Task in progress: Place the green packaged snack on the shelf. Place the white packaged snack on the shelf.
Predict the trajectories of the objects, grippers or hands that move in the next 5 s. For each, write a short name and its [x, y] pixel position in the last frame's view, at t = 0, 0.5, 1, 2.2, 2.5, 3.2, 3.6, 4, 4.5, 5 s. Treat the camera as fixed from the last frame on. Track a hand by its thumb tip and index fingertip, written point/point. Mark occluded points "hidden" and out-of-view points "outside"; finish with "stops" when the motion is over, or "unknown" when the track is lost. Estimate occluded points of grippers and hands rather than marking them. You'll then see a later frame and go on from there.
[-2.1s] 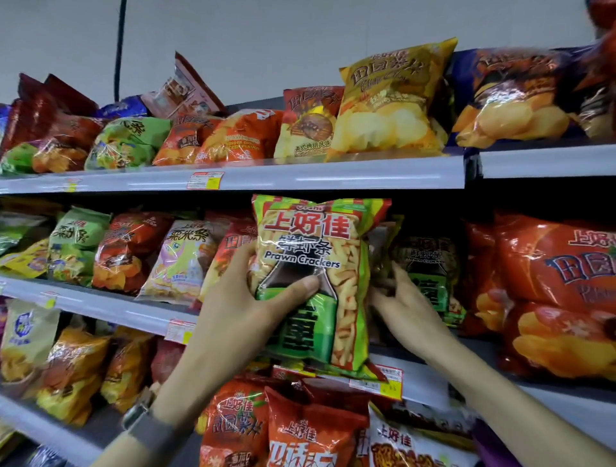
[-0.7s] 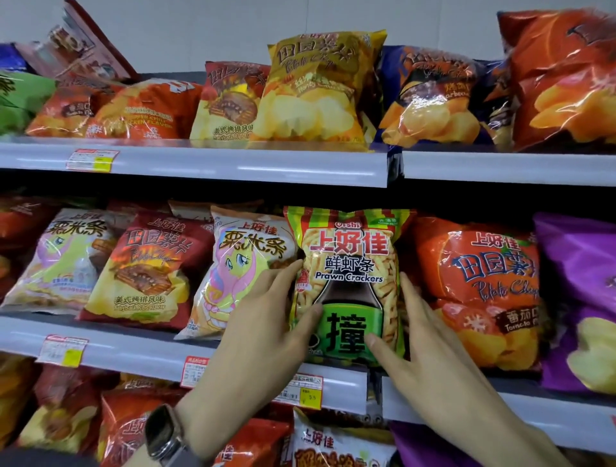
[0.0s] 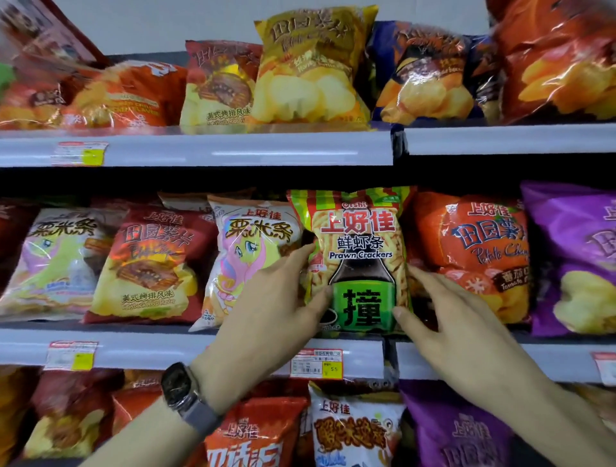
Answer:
white pony corn sticks bag: [56, 265] [56, 265] [56, 265] [4, 246] outside [33, 258] [144, 250] [154, 252] [161, 256] [165, 260]
red and cream steak chips bag: [149, 266] [149, 266] [149, 266] [132, 243] [86, 250] [70, 256] [62, 259] stops
left hand: [330, 281]/[315, 235] [180, 321]/[188, 300] [15, 280]/[9, 248] outside outside outside [111, 258]/[104, 239] [125, 260]/[110, 244] [116, 275]/[114, 252] [98, 313]/[79, 259]
right hand: [394, 303]/[403, 255] [248, 323]/[279, 313] [108, 296]/[169, 236] [129, 226]/[184, 196] [81, 241]/[147, 214] [90, 235]/[127, 233] [117, 251]/[155, 237] [136, 255]/[177, 243] [138, 316]/[165, 260] [133, 326]/[156, 268]

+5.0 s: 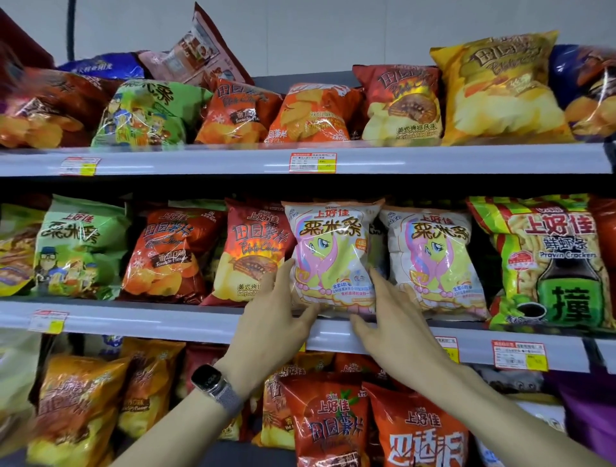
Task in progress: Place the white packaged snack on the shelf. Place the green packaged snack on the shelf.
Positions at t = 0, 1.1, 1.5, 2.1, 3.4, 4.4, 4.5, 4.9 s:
light green corn sticks bag: [79, 248] [79, 248] [79, 248] [79, 248] [84, 232] outside outside [86, 260]
red-orange tomato chips bag: [169, 254] [169, 254] [169, 254] [169, 254] [158, 249] [78, 247] stops
left hand: [322, 300]/[295, 253] [269, 316]/[259, 300] [118, 339]/[103, 344] [20, 276]/[3, 248] [43, 233]/[47, 227] outside outside outside
right hand: [354, 313]/[364, 263] [297, 303]/[302, 280] [178, 319]/[198, 302] [127, 271]/[178, 224] [134, 264]/[188, 230] [46, 265]/[107, 229] [46, 267]/[111, 231] [75, 247]/[104, 240]

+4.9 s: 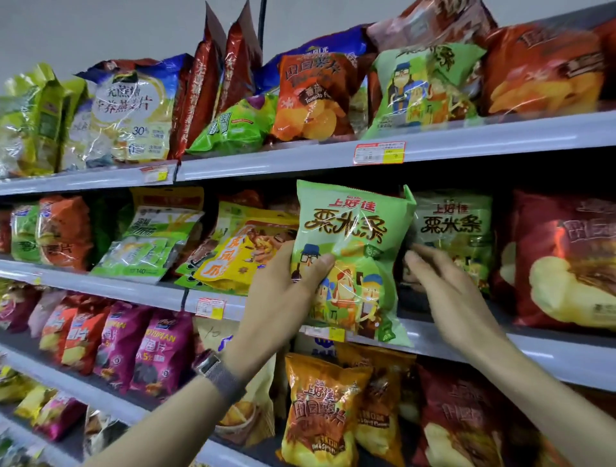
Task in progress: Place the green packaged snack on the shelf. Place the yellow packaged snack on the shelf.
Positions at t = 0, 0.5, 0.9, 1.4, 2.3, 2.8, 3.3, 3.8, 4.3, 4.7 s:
light green corn sticks bag: [350, 260] [437, 238] [452, 250] [451, 252] [404, 253] stops
yellow chicken feet pouch: [248, 256] [248, 256] [248, 256] [248, 256] [248, 256] [234, 252] [231, 250] [217, 240] [228, 241] [185, 250]
left hand: [326, 252]/[323, 248] [428, 229]/[417, 227] [443, 248]/[431, 241] [438, 266]/[427, 251] [212, 280]/[211, 283] [205, 258]/[199, 276] [209, 247]/[212, 247] [197, 240]/[198, 249] [132, 239]/[121, 244] [134, 235]/[135, 246]
right hand: [408, 250]/[408, 240] [476, 246]/[496, 212] [470, 302]/[489, 251] [480, 296]/[498, 248] [248, 273]/[265, 281] [233, 264]/[252, 259] [248, 247]/[272, 238] [258, 244]/[259, 248] [259, 245]/[266, 245] [233, 257]/[229, 257]

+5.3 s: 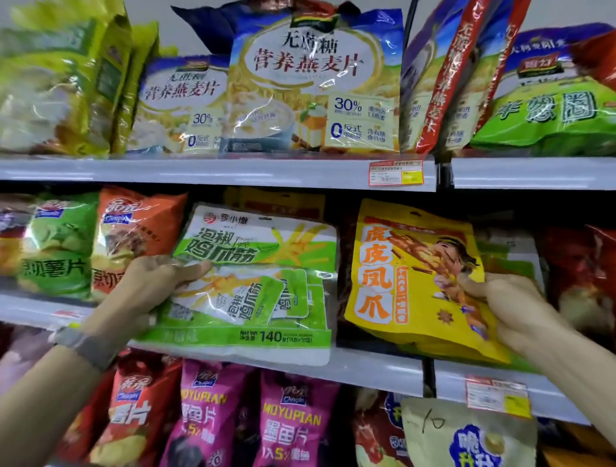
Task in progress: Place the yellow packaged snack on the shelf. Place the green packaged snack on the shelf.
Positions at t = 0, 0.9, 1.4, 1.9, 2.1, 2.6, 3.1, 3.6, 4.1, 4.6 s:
yellow chicken feet pouch: [422, 277] [291, 273] [282, 276] stops
green and white snack pouch: [248, 284] [126, 337] [245, 296] [409, 273] [449, 276] [471, 298] [473, 298] [500, 301] [500, 301] hidden
left hand: [215, 267]/[203, 278] [59, 332]/[52, 334] [192, 284]/[185, 284] [359, 268]/[356, 265] [401, 281]/[386, 267] [413, 304]/[396, 280] [407, 321]/[405, 309] [366, 315]/[356, 302] [206, 338]/[190, 325] [67, 327]/[61, 305]
right hand: [453, 280]/[454, 284] [313, 269]/[323, 287] [339, 254]/[337, 269] [449, 310]/[469, 274] [489, 322]/[514, 282] [539, 351]/[556, 315] [525, 350]/[544, 320] [415, 321]/[415, 308] [272, 309]/[279, 304] [130, 305]/[162, 255]

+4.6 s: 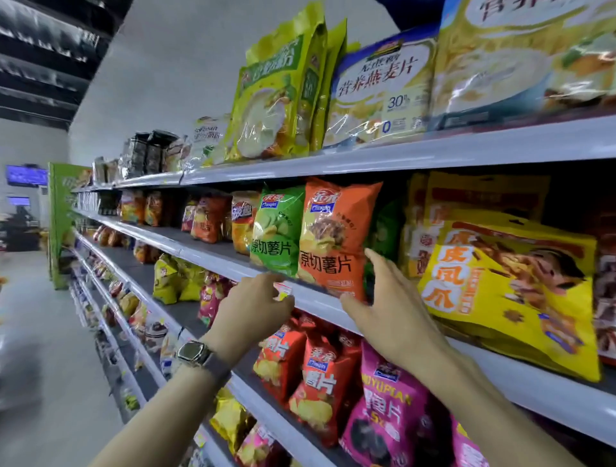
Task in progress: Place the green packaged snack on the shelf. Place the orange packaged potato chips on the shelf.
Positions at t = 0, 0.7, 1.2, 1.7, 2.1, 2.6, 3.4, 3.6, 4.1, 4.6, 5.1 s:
green cucumber chips bag: [277, 229] [281, 229] [250, 232] [213, 242] [244, 242] [326, 247] [360, 245] [365, 245] [365, 245] [365, 245] hidden
orange Qinqin chips bag: [335, 238] [333, 233] [310, 229] [285, 227] [298, 226] [287, 228] stops
left hand: [291, 297]/[284, 278] [280, 239]/[259, 220] [236, 230]/[226, 210] [192, 241]/[182, 223] [209, 244]/[198, 219] [272, 241]/[269, 211] [294, 252]/[294, 227] [287, 265]/[289, 239] [230, 290]/[230, 294] [185, 247]/[189, 246] [183, 234]/[187, 227]
right hand: [343, 287]/[366, 243] [307, 248]/[351, 227] [282, 241]/[314, 220] [254, 231]/[298, 220] [257, 235]/[301, 217] [267, 223]/[306, 213] [328, 250]/[355, 235] [329, 268]/[345, 261] [236, 280]/[252, 287] [196, 243]/[212, 233] [213, 242]/[241, 225]

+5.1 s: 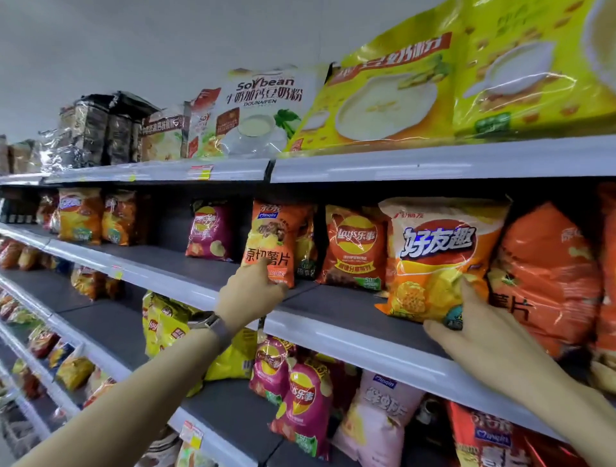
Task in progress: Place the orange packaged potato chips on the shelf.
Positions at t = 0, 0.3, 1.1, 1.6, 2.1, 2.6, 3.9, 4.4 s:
orange Qinqin chips bag: [274, 242] [274, 242] [270, 234] [223, 236] [228, 251] [337, 251] [443, 258] [445, 260]
orange and white ridged chips bag: [438, 260] [415, 258] [373, 257] [291, 244] [288, 241] [275, 239] stops
left hand: [283, 287]/[272, 268] [276, 269]/[248, 246] [283, 238]/[248, 227] [230, 239]/[202, 226] [239, 256]/[216, 235] [353, 255]/[315, 227] [441, 295]/[417, 243] [445, 291]/[432, 235]
right hand: [424, 320]/[460, 274] [408, 310]/[434, 265] [361, 283]/[378, 286] [277, 252]/[303, 261] [265, 254]/[294, 258] [335, 280]/[343, 269] [442, 321]/[472, 295] [450, 319]/[475, 289]

